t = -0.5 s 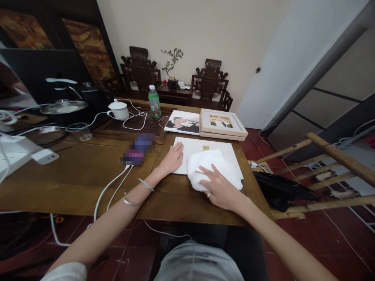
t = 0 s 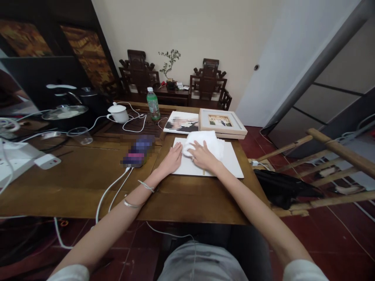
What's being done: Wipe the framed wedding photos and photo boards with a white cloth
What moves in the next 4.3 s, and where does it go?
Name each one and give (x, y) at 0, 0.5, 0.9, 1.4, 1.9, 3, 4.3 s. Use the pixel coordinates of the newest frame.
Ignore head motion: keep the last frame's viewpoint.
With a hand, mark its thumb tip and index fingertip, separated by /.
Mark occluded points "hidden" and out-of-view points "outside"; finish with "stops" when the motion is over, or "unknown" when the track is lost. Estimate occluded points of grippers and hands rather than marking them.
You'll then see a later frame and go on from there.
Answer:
white cloth: (204, 144) (204, 162) (200, 146) (200, 154) (188, 139) (226, 150) (222, 141)
right hand: (195, 158)/(187, 153) (204, 180)/(194, 178) (190, 158)/(184, 154) (197, 163)/(195, 165) (176, 136)/(177, 137) (223, 152)/(223, 157) (220, 139)/(218, 141)

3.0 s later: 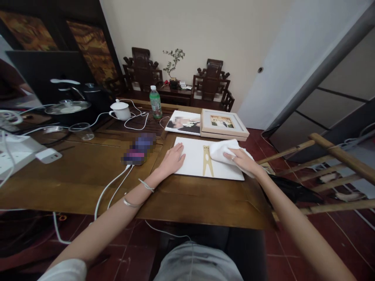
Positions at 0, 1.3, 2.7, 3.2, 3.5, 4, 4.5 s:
white cloth: (227, 151) (223, 142) (216, 167) (209, 144) (209, 155) (207, 152) (207, 157)
right hand: (224, 153)/(224, 159) (221, 140)/(219, 142) (212, 179)/(206, 182) (204, 148)/(203, 152) (206, 165)/(202, 169) (204, 157)/(204, 162) (203, 168)/(198, 170)

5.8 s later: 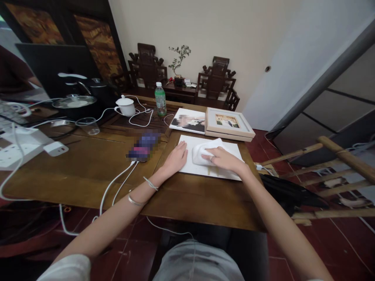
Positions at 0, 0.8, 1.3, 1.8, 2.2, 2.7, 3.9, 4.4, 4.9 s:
white cloth: (209, 152) (217, 141) (239, 173) (229, 144) (234, 158) (232, 152) (229, 148) (227, 165) (215, 145)
right hand: (203, 156)/(204, 162) (210, 133)/(211, 135) (237, 182)/(238, 187) (228, 141)/(226, 145) (231, 159)/(236, 167) (230, 151)/(232, 158) (228, 145)/(228, 150) (224, 167)/(229, 176) (210, 143)/(209, 148)

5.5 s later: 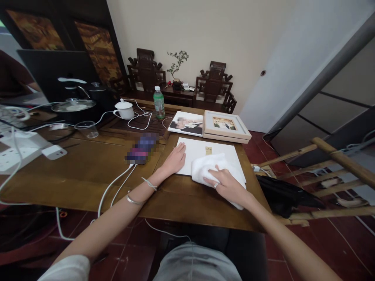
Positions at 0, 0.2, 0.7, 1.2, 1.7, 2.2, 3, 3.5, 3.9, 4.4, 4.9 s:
white cloth: (212, 170) (210, 164) (208, 148) (207, 155) (195, 151) (205, 148) (214, 142) (221, 147) (227, 151) (230, 156) (230, 157)
left hand: (185, 154)/(187, 146) (185, 154)/(187, 146) (185, 154)/(187, 146) (185, 154)/(187, 147) (178, 139)/(184, 137) (187, 154)/(189, 147) stops
right hand: (206, 176)/(208, 184) (204, 167)/(209, 175) (201, 151)/(202, 158) (201, 157)/(203, 164) (183, 159)/(185, 165) (200, 150)/(201, 155) (207, 135)/(208, 138) unknown

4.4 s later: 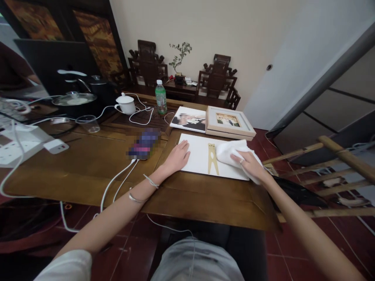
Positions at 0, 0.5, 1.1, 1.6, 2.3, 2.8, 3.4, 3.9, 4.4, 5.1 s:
white cloth: (234, 154) (233, 155) (235, 157) (233, 156) (217, 167) (212, 144) (213, 163) (208, 142) (211, 154) (195, 159)
right hand: (231, 155)/(236, 163) (232, 155)/(236, 162) (234, 158)/(240, 166) (231, 154)/(235, 161) (213, 172)/(217, 181) (208, 140)/(208, 146) (208, 167)/(215, 176) (199, 141)/(200, 148) (205, 156)/(211, 163) (189, 166)/(194, 172)

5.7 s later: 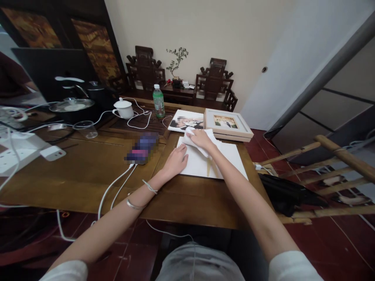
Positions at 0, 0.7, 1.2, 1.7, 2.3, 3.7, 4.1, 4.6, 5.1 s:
white cloth: (199, 139) (235, 149) (235, 159) (231, 149) (231, 155) (229, 144) (240, 167) (233, 146) (236, 170)
right hand: (187, 133)/(188, 138) (232, 144)/(231, 149) (233, 160)/(238, 167) (228, 148)/(230, 155) (229, 153)/(233, 160) (229, 141)/(229, 146) (240, 169)/(247, 176) (229, 142)/(230, 148) (233, 172)/(235, 177)

